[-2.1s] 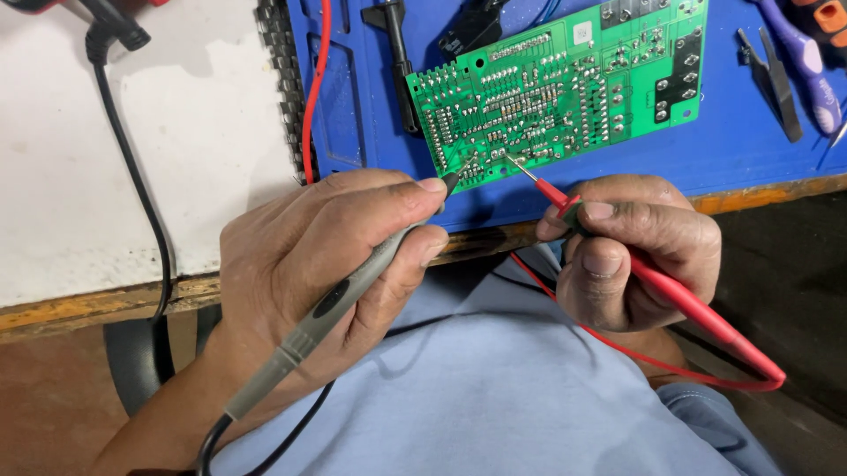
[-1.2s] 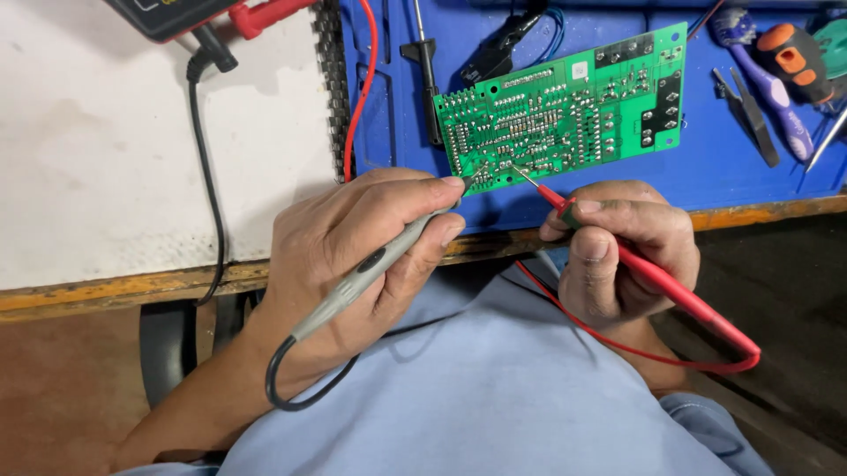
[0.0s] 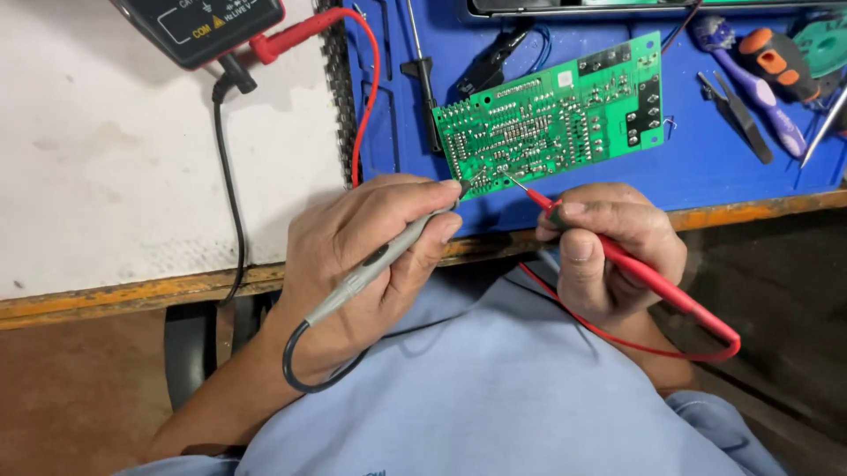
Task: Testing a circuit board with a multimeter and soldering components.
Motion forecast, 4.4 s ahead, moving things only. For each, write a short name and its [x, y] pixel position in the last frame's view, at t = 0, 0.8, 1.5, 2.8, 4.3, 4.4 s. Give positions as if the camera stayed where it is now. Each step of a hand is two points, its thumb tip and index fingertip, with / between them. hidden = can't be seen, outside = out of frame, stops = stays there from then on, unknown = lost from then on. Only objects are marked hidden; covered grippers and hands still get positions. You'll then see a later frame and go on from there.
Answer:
red multimeter probe: [633, 267] [630, 264] [621, 272] [618, 259] [611, 253] [611, 253]
grey multimeter probe: [375, 260] [402, 253] [386, 267] [357, 255] [374, 252] [374, 253]
left hand: [452, 224]/[451, 193] [464, 236]/[456, 208] [453, 240]/[451, 212] [433, 208]/[434, 180] [452, 206]/[449, 174] [452, 206]/[453, 175]
right hand: [583, 234]/[579, 217] [579, 230]/[581, 213] [573, 237]/[572, 222] [567, 232]/[565, 209] [560, 224]/[560, 208] [559, 224]/[560, 208]

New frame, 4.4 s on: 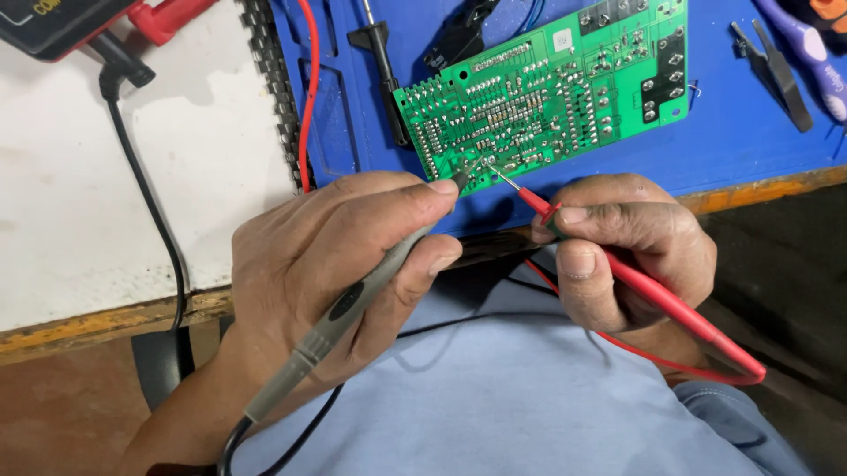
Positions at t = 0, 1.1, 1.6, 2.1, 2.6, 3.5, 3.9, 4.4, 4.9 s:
red multimeter probe: [639, 282] [637, 289] [640, 285] [646, 291] [642, 290] [647, 298] [643, 297] stops
grey multimeter probe: [347, 304] [344, 302] [343, 305] [387, 309] [394, 313] [351, 315] [340, 309] [335, 306] [315, 317]
left hand: [443, 239]/[443, 195] [434, 229]/[441, 201] [437, 230]/[440, 202] [462, 276]/[454, 242] [462, 286]/[461, 252] [445, 248]/[446, 216] [436, 238]/[439, 204] [437, 238]/[436, 197] [421, 252]/[420, 205]
right hand: [575, 243]/[577, 221] [575, 253]/[574, 226] [578, 243]/[579, 220] [589, 240]/[593, 226] [589, 241]/[595, 229] [581, 248]/[585, 231] [580, 257]/[573, 231] [575, 259]/[568, 231] [578, 254]/[574, 230]

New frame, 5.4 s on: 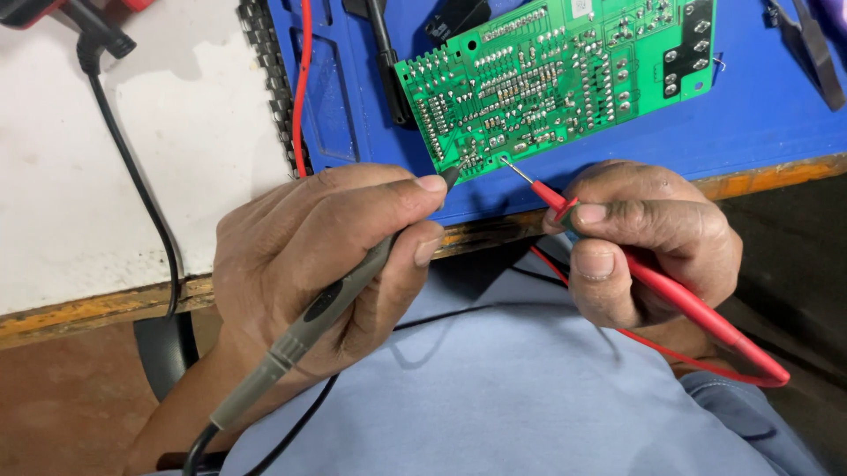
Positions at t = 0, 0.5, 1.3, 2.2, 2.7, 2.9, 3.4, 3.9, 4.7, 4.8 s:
red multimeter probe: [658, 282] [658, 272] [656, 283] [663, 289] [676, 287] [674, 290] [660, 298] [656, 305] [649, 300] [653, 297]
grey multimeter probe: [322, 307] [323, 309] [323, 312] [443, 369] [486, 383] [480, 384] [491, 375] [489, 352] [415, 337] [414, 333]
left hand: [424, 225]/[430, 192] [420, 222]/[427, 190] [421, 230]/[425, 201] [514, 276]/[476, 213] [536, 324]/[496, 246] [528, 315]/[497, 244] [516, 284]/[506, 258] [409, 271]/[434, 231] [400, 326]/[456, 311] [450, 328]/[465, 289]
right hand: [590, 242]/[585, 214] [592, 227]/[591, 201] [593, 238]/[593, 209] [605, 242]/[609, 221] [619, 247]/[609, 226] [614, 254]/[602, 231] [599, 265]/[590, 236] [597, 273]/[596, 249] [584, 266]/[580, 236] [589, 259]/[585, 233]

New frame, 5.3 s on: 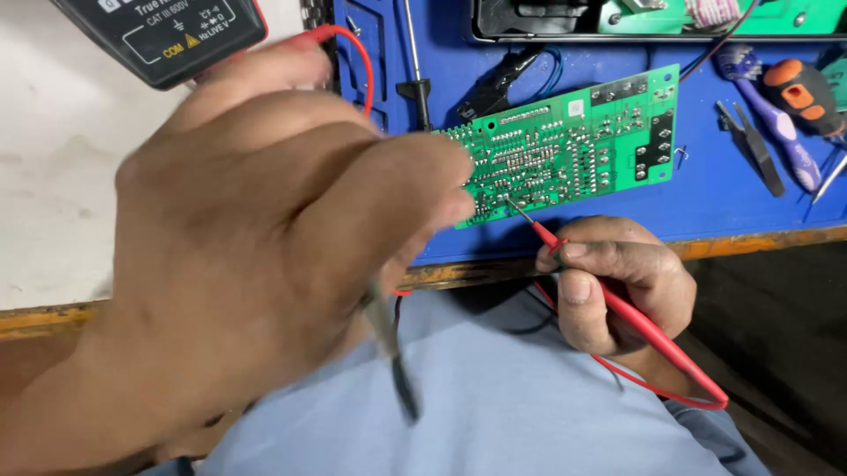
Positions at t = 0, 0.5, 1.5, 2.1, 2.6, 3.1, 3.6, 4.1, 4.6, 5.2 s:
red multimeter probe: [627, 311] [624, 305] [615, 293] [618, 294] [621, 293] [626, 294] [627, 298] stops
grey multimeter probe: [379, 311] [495, 107] [337, 381] [351, 419] [374, 329] [394, 340] [352, 316] [394, 312] [458, 120] [423, 105]
black taped switch with blue wires: [487, 91] [487, 91] [487, 91] [487, 91] [487, 91] [487, 91] [487, 91] [487, 91] [449, 77] [411, 63]
left hand: [400, 150]/[433, 169] [438, 86]/[420, 89] [412, 355]/[390, 248] [379, 291]/[367, 303] [459, 273]/[453, 205] [470, 280]/[454, 208] [436, 263]/[435, 205] [442, 247]/[417, 220] [414, 162]/[449, 50] [410, 155]/[396, 90]
right hand: [578, 270]/[583, 256] [574, 262]/[578, 247] [561, 250]/[566, 228] [559, 248]/[568, 228] [563, 249]/[573, 233] [567, 252]/[572, 232] [567, 253]/[573, 237] [571, 253]/[577, 237] [574, 251]/[575, 238] [577, 249]/[583, 234]

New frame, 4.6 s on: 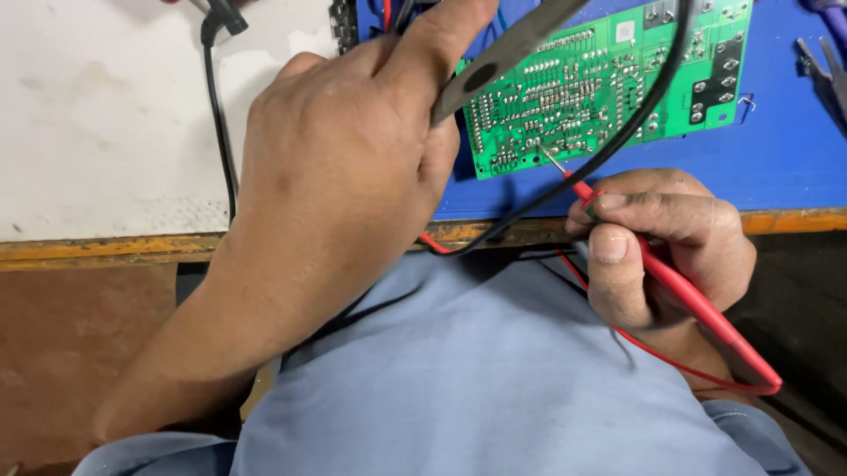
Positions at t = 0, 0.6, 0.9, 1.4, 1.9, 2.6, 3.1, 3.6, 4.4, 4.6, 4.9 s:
red multimeter probe: [672, 282] [672, 274] [670, 273] [668, 271] [663, 267] [663, 269] [667, 273] [666, 273] [662, 274] stops
grey multimeter probe: [487, 69] [447, 54] [452, 54] [400, 70] [300, 168] [330, 269] [358, 251] [347, 232] [383, 227] [388, 227] [389, 232]
black taped switch with blue wires: [431, 44] [439, 9] [442, 92] [437, 65] [437, 65] [437, 65] [441, 61] [442, 58] [434, 52] stops
left hand: [438, 123]/outside [434, 116]/[421, 41] [456, 140]/[430, 39] [404, 116]/[397, 107] [377, 156]/[406, 120] [402, 222]/[390, 169] [441, 200]/[447, 123] [424, 209]/[433, 129] [460, 227]/[474, 144] stops

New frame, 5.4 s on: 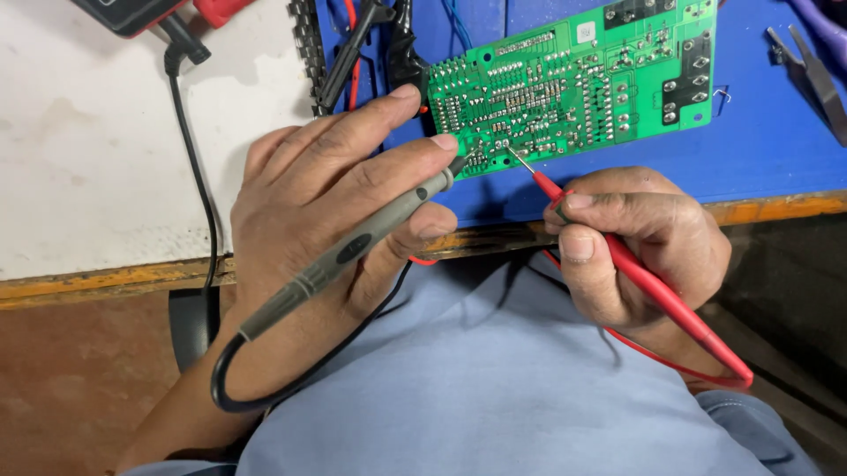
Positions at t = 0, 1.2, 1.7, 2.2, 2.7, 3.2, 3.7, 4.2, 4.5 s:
red multimeter probe: [642, 275] [659, 279] [654, 280] [649, 282] [654, 283] [647, 276] [649, 285] stops
grey multimeter probe: [353, 249] [352, 253] [348, 252] [348, 258] [371, 279] [373, 286] [360, 275] [366, 276] [345, 281]
left hand: [440, 215]/[448, 150] [440, 200]/[453, 163] [433, 179]/[448, 157] [413, 138]/[446, 164] [429, 194]/[459, 189] [428, 197]/[447, 200] [445, 206]/[452, 178] [443, 194]/[457, 181] [444, 191]/[450, 187]
right hand: [579, 237]/[584, 197] [588, 233]/[579, 201] [583, 237]/[569, 209] [586, 237]/[597, 211] [595, 231]/[605, 219] [586, 226]/[595, 209] [585, 233]/[587, 217] stops

